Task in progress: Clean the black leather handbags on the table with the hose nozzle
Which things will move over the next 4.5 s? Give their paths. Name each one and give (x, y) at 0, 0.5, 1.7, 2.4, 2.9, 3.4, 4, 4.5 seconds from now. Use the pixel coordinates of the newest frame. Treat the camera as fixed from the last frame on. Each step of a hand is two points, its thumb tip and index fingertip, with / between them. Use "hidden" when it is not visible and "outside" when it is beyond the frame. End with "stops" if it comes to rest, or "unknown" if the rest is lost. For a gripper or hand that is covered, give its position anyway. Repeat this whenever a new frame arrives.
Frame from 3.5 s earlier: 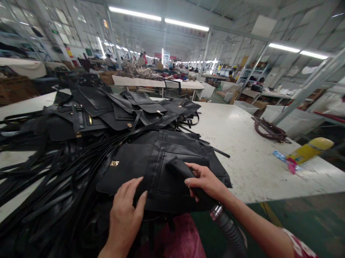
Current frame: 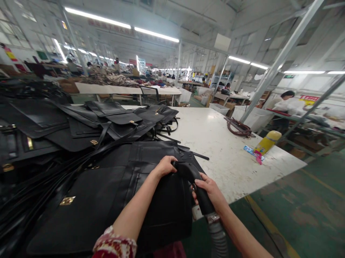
black hose nozzle: (196, 183) (196, 176) (170, 195) (227, 196) (257, 223) (250, 220) (197, 225) (165, 238)
black leather handbag: (124, 204) (128, 212) (118, 218) (130, 223) hidden hidden (129, 195) (123, 202)
left hand: (176, 171)/(179, 163) (135, 173)/(132, 163) (123, 169)/(122, 168) (135, 221)/(148, 215) unknown
right hand: (196, 182)/(194, 174) (193, 178)/(193, 165) (164, 200)/(168, 173) (227, 204)/(227, 180) (256, 229)/(253, 195) (248, 223)/(247, 195) (200, 255)/(195, 206) outside/(166, 216)

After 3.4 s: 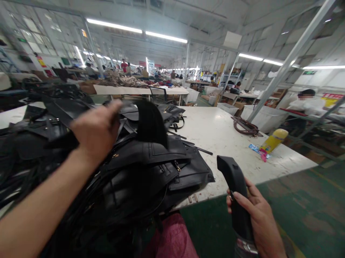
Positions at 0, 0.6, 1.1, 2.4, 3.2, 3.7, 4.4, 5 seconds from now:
black hose nozzle: (238, 192) (194, 193) (170, 199) (205, 163) (187, 149) (185, 154) (144, 158) (182, 183)
black leather handbag: hidden (142, 173) (138, 177) (140, 179) (135, 185) (134, 187) (126, 193) (136, 192)
right hand: (234, 191)/(239, 176) (195, 210)/(194, 181) (173, 218)/(171, 186) (201, 163)/(201, 152) (186, 146)/(187, 145) (182, 149)/(183, 150) (138, 160)/(138, 150) (180, 193)/(183, 176)

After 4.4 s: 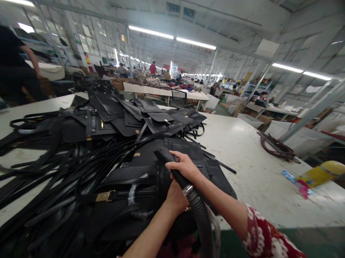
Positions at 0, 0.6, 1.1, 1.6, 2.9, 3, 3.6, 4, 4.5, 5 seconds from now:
black hose nozzle: (171, 165) (209, 203) (223, 210) (237, 216) (257, 206) (245, 209) (234, 189) (235, 189) (248, 237) (239, 220)
black leather handbag: (148, 197) (152, 197) (139, 171) (118, 118) stops
black leather handbag: hidden hidden hidden (168, 181) (188, 183) (179, 192) (171, 192) (170, 190) (166, 180) (163, 181)
left hand: (195, 189)/(197, 177) (161, 176)/(154, 164) (156, 127)/(152, 125) (170, 168)/(180, 160) (204, 172)/(205, 170) (203, 182)/(204, 178) (201, 184)/(206, 171) (201, 189)/(212, 184) (199, 208)/(202, 209) (199, 207)/(197, 213)
right hand: (167, 166)/(166, 154) (210, 217)/(209, 194) unknown

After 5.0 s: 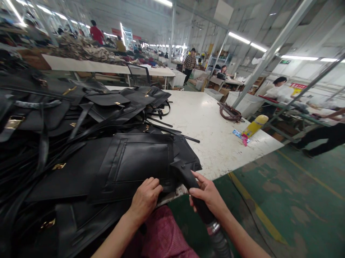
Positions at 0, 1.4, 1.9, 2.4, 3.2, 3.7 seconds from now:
black hose nozzle: (193, 188) (121, 206) (129, 199) (137, 191) (175, 142) (176, 160)
black leather handbag: (113, 179) hidden hidden (98, 191) (105, 181) (107, 184)
right hand: (188, 194)/(186, 173) (107, 221)/(100, 201) unknown

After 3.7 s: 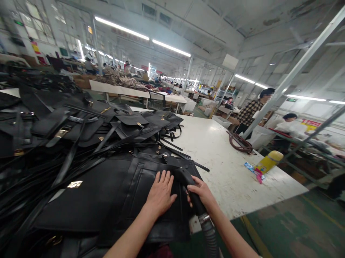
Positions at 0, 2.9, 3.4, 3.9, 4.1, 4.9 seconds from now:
black hose nozzle: (190, 186) hidden (169, 214) (204, 223) (214, 225) (198, 236)
black leather handbag: (121, 201) hidden (123, 203) (128, 180) (121, 131) (139, 188)

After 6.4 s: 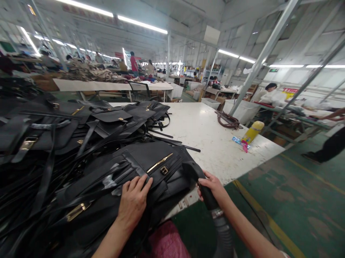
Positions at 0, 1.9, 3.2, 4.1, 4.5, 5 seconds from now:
black hose nozzle: (202, 183) (169, 166) (209, 165) (195, 192) (182, 199) (193, 201)
black leather handbag: (121, 183) (119, 222) (162, 225) (50, 117) stops
left hand: (144, 190)/(153, 180) outside/(140, 246) (108, 249)/(128, 233) (149, 192)/(146, 173) (149, 193)/(145, 173) (160, 188)/(165, 185)
right hand: (199, 181)/(197, 171) (165, 169)/(162, 156) (209, 169)/(208, 158) (198, 204)/(195, 182) (181, 208)/(177, 187) (194, 214)/(190, 190)

